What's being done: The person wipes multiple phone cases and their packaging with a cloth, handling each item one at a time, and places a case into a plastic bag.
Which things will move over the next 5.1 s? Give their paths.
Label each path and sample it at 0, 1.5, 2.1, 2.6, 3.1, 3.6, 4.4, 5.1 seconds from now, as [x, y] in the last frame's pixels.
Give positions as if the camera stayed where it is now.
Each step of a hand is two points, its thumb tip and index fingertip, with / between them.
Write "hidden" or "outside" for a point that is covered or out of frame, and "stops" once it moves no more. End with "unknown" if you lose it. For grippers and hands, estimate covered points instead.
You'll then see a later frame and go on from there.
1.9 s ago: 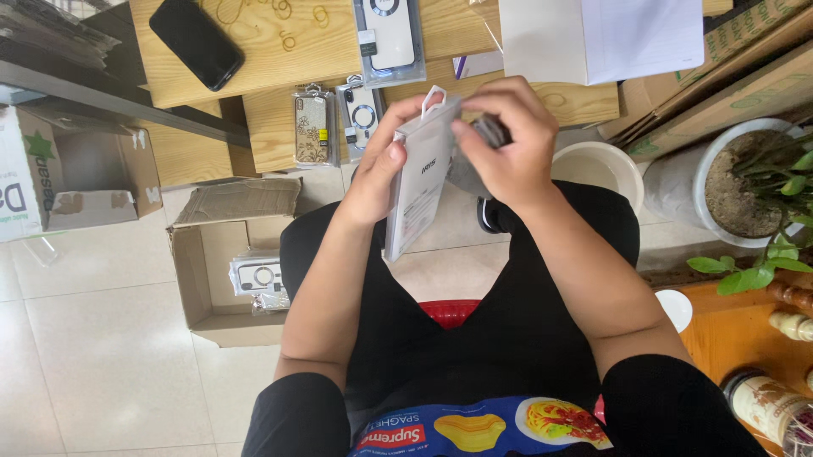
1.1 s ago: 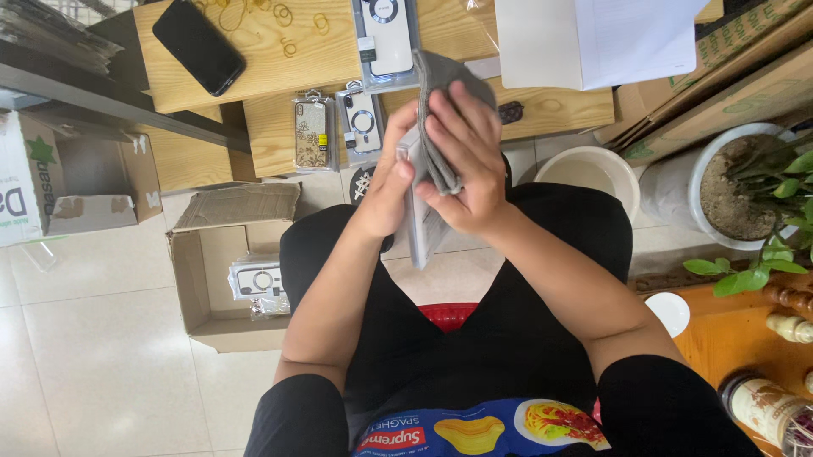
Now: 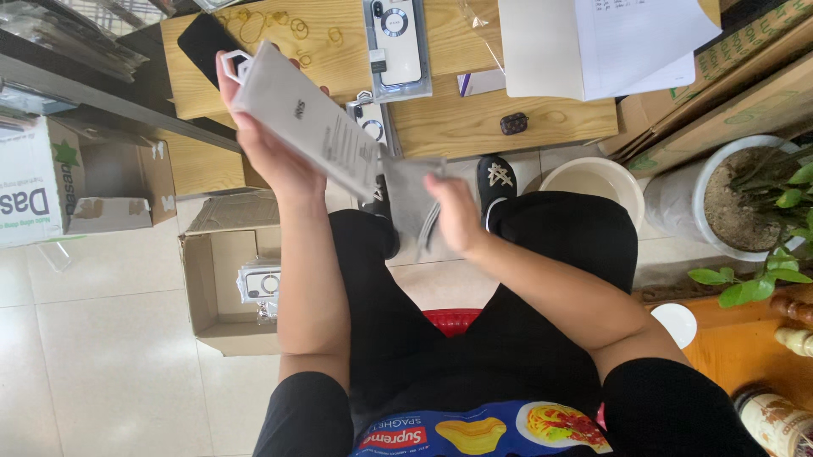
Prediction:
packaged gold-trimmed phone case: [309, 121] [374, 129] [386, 147] [392, 149] [384, 50] [392, 37] stops
gray cleaning cloth: [413, 197] [410, 189] [453, 212] [460, 214] [451, 164] [450, 173] [460, 99] [430, 97]
left hand: [242, 119]/[225, 65] [384, 112]/[319, 94] [315, 94]/[327, 114] [328, 90]/[339, 108] [372, 57]/[359, 48] [420, 120]/[389, 49] [441, 111]/[440, 92] [413, 94]/[392, 91]
right hand: [431, 180]/[438, 208] [430, 141]/[427, 165] [426, 182]/[427, 180] [431, 176]/[424, 172] [431, 143]/[448, 161] [427, 156]/[456, 161] [507, 60]/[472, 62] [475, 90]/[482, 84]

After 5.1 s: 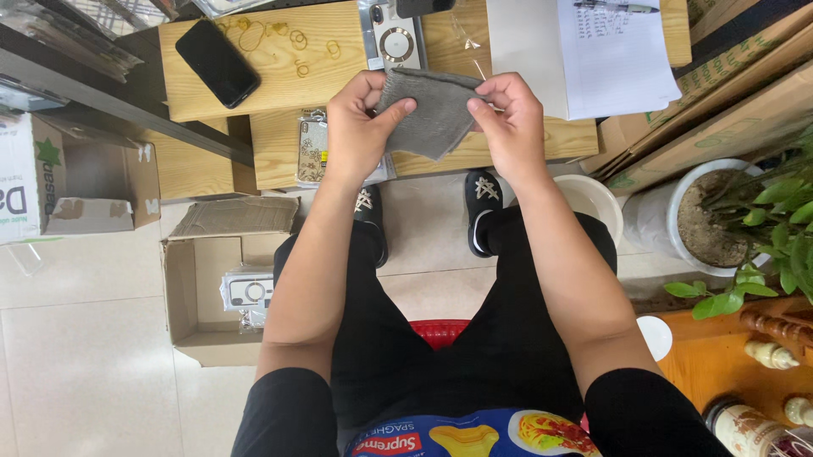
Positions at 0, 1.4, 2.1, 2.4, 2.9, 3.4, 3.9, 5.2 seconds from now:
packaged gold-trimmed phone case: [395, 41] [395, 41] [395, 41] [395, 41] [395, 41] [395, 41] [388, 55] [408, 309]
gray cleaning cloth: [429, 110] [555, 76] [505, 109] [465, 119] [321, 96] [307, 58] [314, 83] [314, 83]
clear plastic bag: [467, 41] [467, 41] [467, 41] [467, 41] [467, 41] [467, 41] [463, 59] [439, 211]
small packaged phone case with blue ring: [379, 165] [357, 140] [369, 145] stops
left hand: [413, 107]/[393, 103] [404, 165]/[350, 147] [403, 180]/[355, 151] [404, 145]/[395, 153] [319, 84]/[311, 82] [340, 85]/[310, 54] [419, 96]/[354, 54] [391, 286]/[401, 277]
right hand: [472, 106]/[479, 100] [607, 73]/[586, 56] [561, 82]/[531, 78] [483, 89]/[478, 95] [470, 108]/[462, 113] [510, 100]/[494, 97] [476, 105]/[478, 108] [488, 325]/[466, 301]

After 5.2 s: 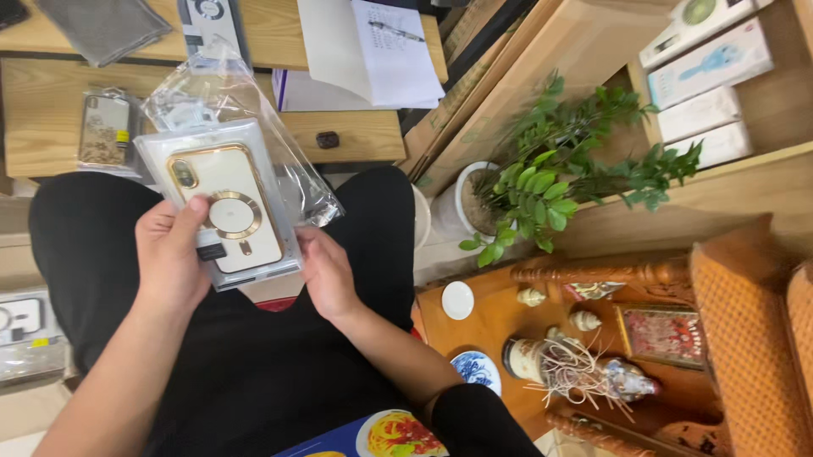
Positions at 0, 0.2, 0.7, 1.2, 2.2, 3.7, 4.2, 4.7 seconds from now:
packaged gold-trimmed phone case: [222, 203] [219, 199] [273, 262] [273, 260] [294, 246] [302, 242] [300, 239] [313, 225]
clear plastic bag: [254, 127] [254, 125] [105, 113] [115, 119] [79, 132] [111, 158] [95, 187] [80, 234]
left hand: [203, 206]/[215, 203] [178, 199]/[185, 230] [47, 114]/outside [86, 139]/[69, 130] [89, 169]/[99, 172] [121, 200]/[137, 209] [227, 240]/[202, 213] [215, 237]/[205, 234]
right hand: [312, 249]/[291, 237] [264, 277]/[261, 254] [326, 309]/[320, 287] [332, 300]/[331, 288] [354, 276]/[357, 268] [359, 277]/[353, 260] [355, 281]/[354, 265] [359, 272]/[355, 240]

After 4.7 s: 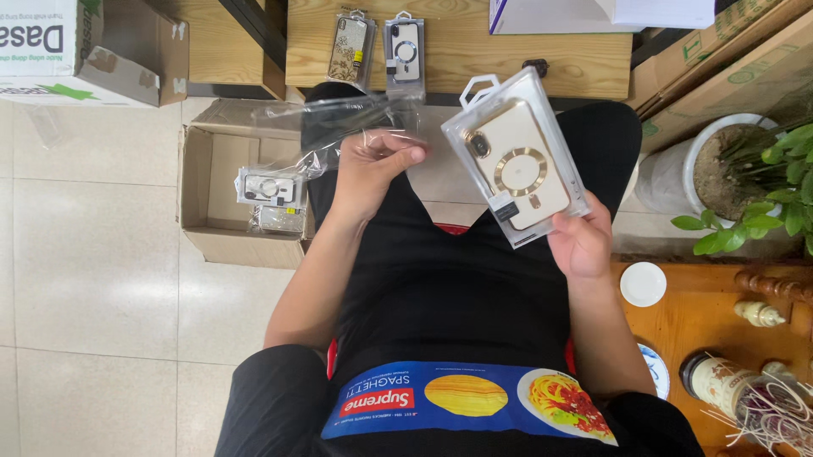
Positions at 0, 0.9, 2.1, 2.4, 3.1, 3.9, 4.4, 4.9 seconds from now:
packaged gold-trimmed phone case: [514, 161] [472, 74] [635, 190] [632, 186] [592, 174] [563, 186] [534, 143] [446, 190]
clear plastic bag: [337, 137] [442, 165] [430, 237] [445, 236] [441, 230] [423, 243] [441, 237] [442, 194]
left hand: [427, 157]/[418, 153] [452, 197]/[441, 167] [429, 232]/[421, 212] [441, 226]/[437, 224] [438, 213]/[437, 213] [449, 212]/[442, 192] [474, 195]/[462, 187] [473, 144]/[466, 136]
right hand: [550, 222]/[556, 187] [493, 151]/[490, 138] [750, 213]/[755, 157] [783, 175]/[764, 132] [681, 166]/[678, 144] [638, 172]/[655, 157] [593, 81]/[603, 34] [492, 170]/[475, 131]

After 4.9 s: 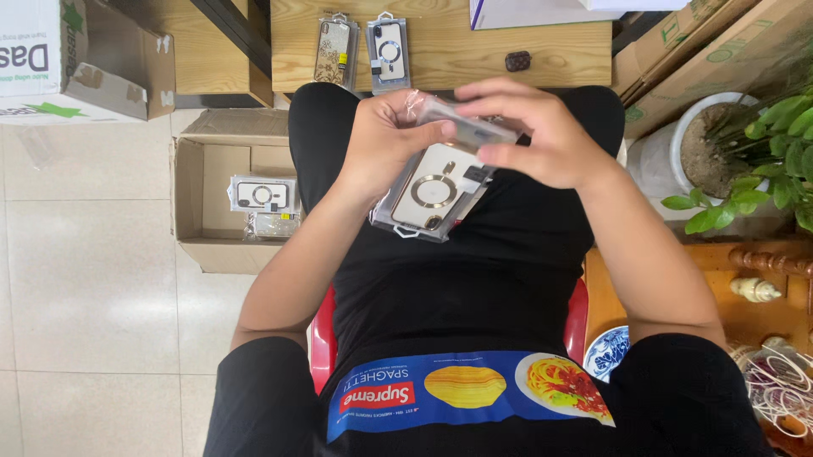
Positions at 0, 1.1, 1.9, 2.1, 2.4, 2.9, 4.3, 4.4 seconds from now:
packaged gold-trimmed phone case: [436, 180] [420, 61] outside outside outside outside outside [422, 3]
gray cleaning cloth: hidden outside outside outside outside hidden [461, 56] [478, 49]
clear plastic bag: [432, 184] [423, 66] outside outside outside outside [396, 4] [423, 6]
left hand: [459, 132]/[452, 125] [451, 104]/[434, 73] outside outside [302, 2]/outside [299, 4]/outside outside [431, 2]/outside
right hand: [479, 157]/[460, 120] [477, 133]/[491, 136] [461, 34]/[469, 46] [383, 65]/[391, 32] outside outside [489, 70]/[480, 55] [500, 67]/[485, 57]

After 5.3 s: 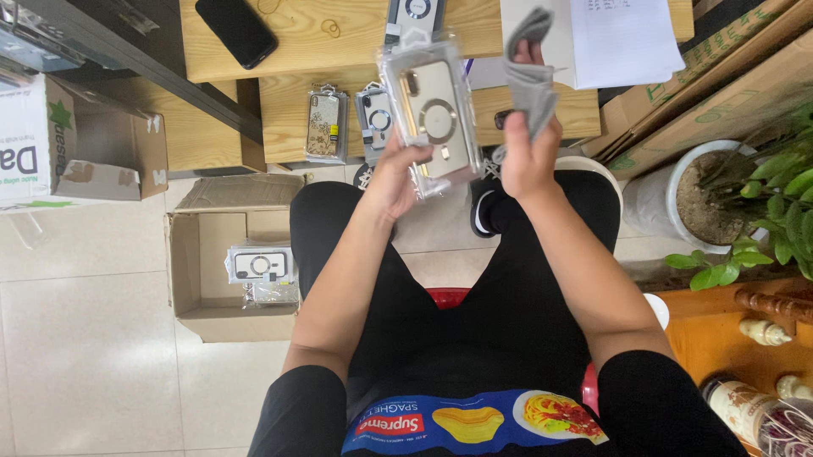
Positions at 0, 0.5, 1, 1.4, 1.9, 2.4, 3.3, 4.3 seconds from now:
packaged gold-trimmed phone case: [432, 114] [419, 87] [371, 80] [411, 23] [415, 19] [423, 12] [428, 3] [428, 3]
gray cleaning cloth: [530, 74] [443, 120] [441, 195] [434, 182] [433, 109] [467, 92] [456, 76] [458, 78]
clear plastic bag: [432, 119] [416, 87] [373, 85] [411, 29] [415, 23] [423, 16] [427, 7] [427, 7]
left hand: [434, 152]/[425, 108] [391, 159]/[417, 167] [390, 134]/[379, 98] [393, 66]/[387, 38] [421, 57]/[381, 11] [421, 63]/[400, 40] [422, 72]/[410, 54] [457, 97]/[454, 70]
right hand: [516, 106]/[517, 67] [402, 191]/[384, 154] [443, 191]/[452, 220] [436, 175]/[457, 193] [440, 99]/[434, 112] [491, 83]/[475, 76] [464, 80]/[459, 78] [460, 96]/[464, 91]

